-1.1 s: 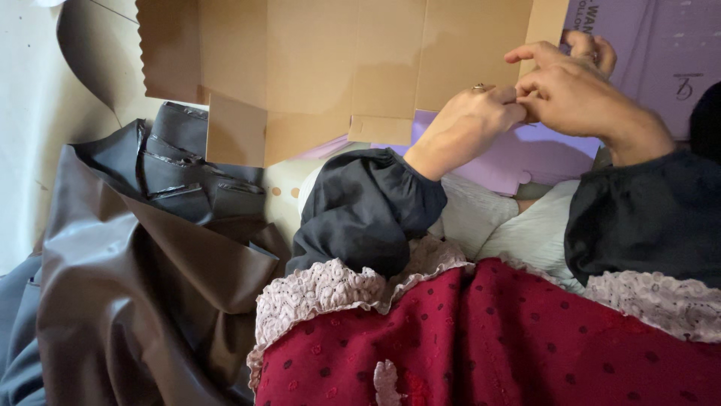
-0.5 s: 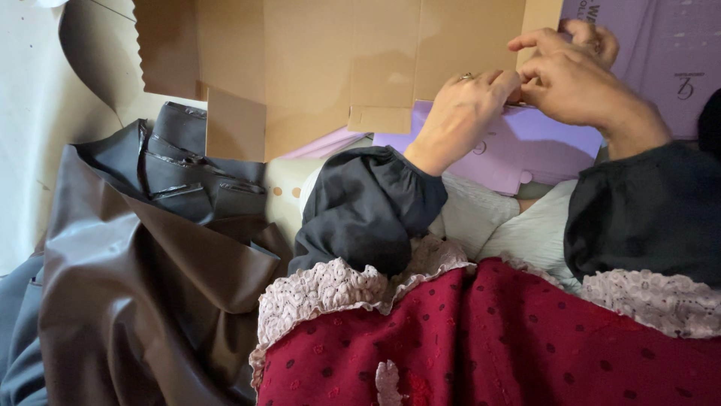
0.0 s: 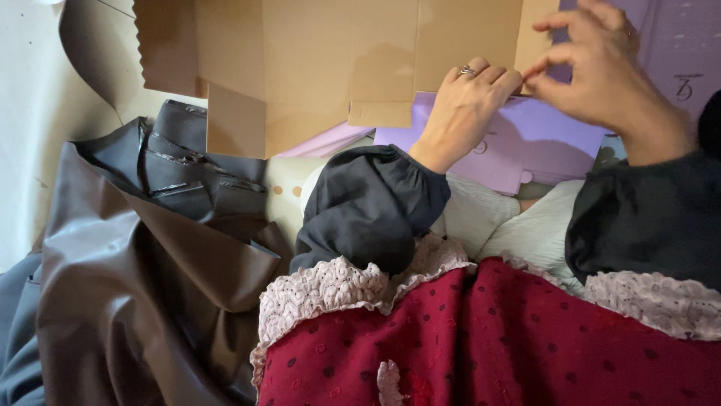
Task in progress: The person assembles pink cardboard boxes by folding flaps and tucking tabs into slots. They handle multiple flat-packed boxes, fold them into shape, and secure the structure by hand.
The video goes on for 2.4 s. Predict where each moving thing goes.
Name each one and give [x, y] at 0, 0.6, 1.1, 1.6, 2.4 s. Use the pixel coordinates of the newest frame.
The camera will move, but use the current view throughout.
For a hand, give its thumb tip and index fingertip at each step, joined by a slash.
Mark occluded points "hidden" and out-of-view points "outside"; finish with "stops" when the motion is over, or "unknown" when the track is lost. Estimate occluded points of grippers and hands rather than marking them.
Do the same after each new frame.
left hand: [501, 96]/[511, 84] [495, 88]/[501, 75] [489, 85]/[503, 69] [488, 95]/[503, 72] [485, 96]/[500, 71]
right hand: [533, 92]/[533, 80] [511, 93]/[516, 83] [504, 88]/[504, 85] stops

